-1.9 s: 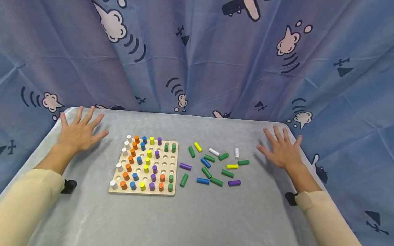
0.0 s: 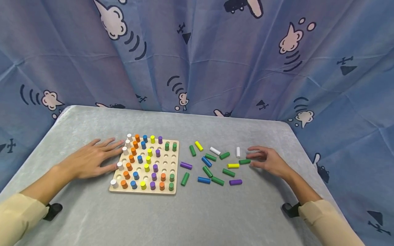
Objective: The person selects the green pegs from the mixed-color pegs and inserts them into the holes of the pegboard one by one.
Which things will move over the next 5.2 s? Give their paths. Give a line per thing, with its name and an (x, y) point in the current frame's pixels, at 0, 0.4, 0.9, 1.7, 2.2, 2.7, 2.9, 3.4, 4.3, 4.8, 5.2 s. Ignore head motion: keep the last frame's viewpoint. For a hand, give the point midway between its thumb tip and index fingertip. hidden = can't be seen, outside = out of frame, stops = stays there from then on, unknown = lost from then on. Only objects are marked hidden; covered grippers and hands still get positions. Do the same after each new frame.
green peg: (245, 162) (245, 162) (245, 160) (242, 158) (240, 156) (237, 154) (233, 151) (217, 144) (186, 137) (173, 137) (169, 139)
right hand: (255, 157) (254, 158) (254, 157) (252, 152) (248, 151) (244, 148) (240, 145) (223, 138) (193, 131) (180, 131) (175, 133)

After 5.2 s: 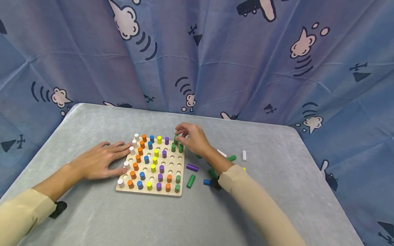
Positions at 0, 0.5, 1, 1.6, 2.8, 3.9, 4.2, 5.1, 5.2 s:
green peg: (231, 159) (231, 159) (231, 159) (231, 159) (232, 158) (228, 158) (226, 158) (199, 141) (196, 141)
right hand: (183, 134) (180, 135) (190, 136) (228, 145) (240, 155) (234, 153) (231, 153) (205, 136) (200, 136)

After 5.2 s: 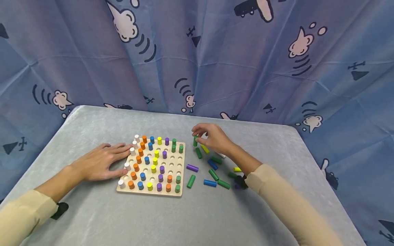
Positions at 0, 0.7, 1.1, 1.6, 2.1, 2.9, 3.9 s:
green peg: (195, 141) (184, 141) stops
right hand: (200, 136) (190, 135) (187, 137) (187, 139) (188, 139) (215, 150) (241, 173)

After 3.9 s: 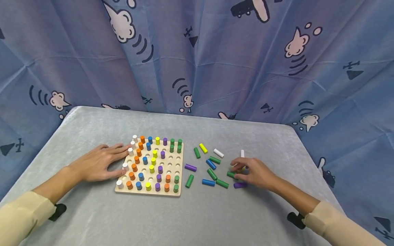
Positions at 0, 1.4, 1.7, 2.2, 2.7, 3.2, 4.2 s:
green peg: (232, 175) (232, 172) (230, 169) (226, 169) (221, 165) (198, 154) (173, 153)
right hand: (238, 172) (243, 170) (239, 167) (231, 165) (225, 161) (203, 149) (178, 148)

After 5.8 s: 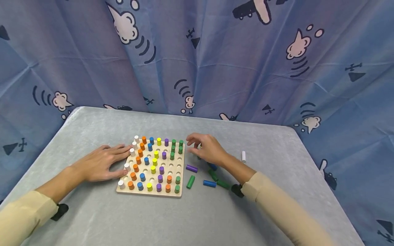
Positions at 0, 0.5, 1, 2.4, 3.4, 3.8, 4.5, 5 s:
green peg: (216, 161) (216, 161) (216, 161) (216, 156) (200, 151) (188, 151) (180, 155) (180, 156)
right hand: (193, 146) (216, 150) (225, 160) (224, 152) (205, 146) (195, 147) (186, 150) (185, 151)

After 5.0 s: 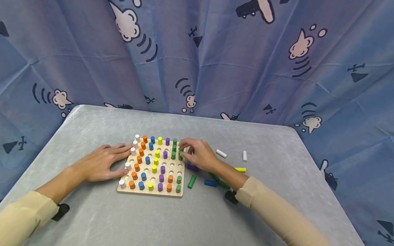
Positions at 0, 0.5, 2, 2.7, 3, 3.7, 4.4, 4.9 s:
green peg: (225, 184) (225, 184) (225, 184) (225, 184) (225, 184) (228, 179) (226, 177) (213, 172)
right hand: (186, 151) (187, 153) (228, 174) (232, 183) (232, 183) (235, 177) (229, 174) (217, 170)

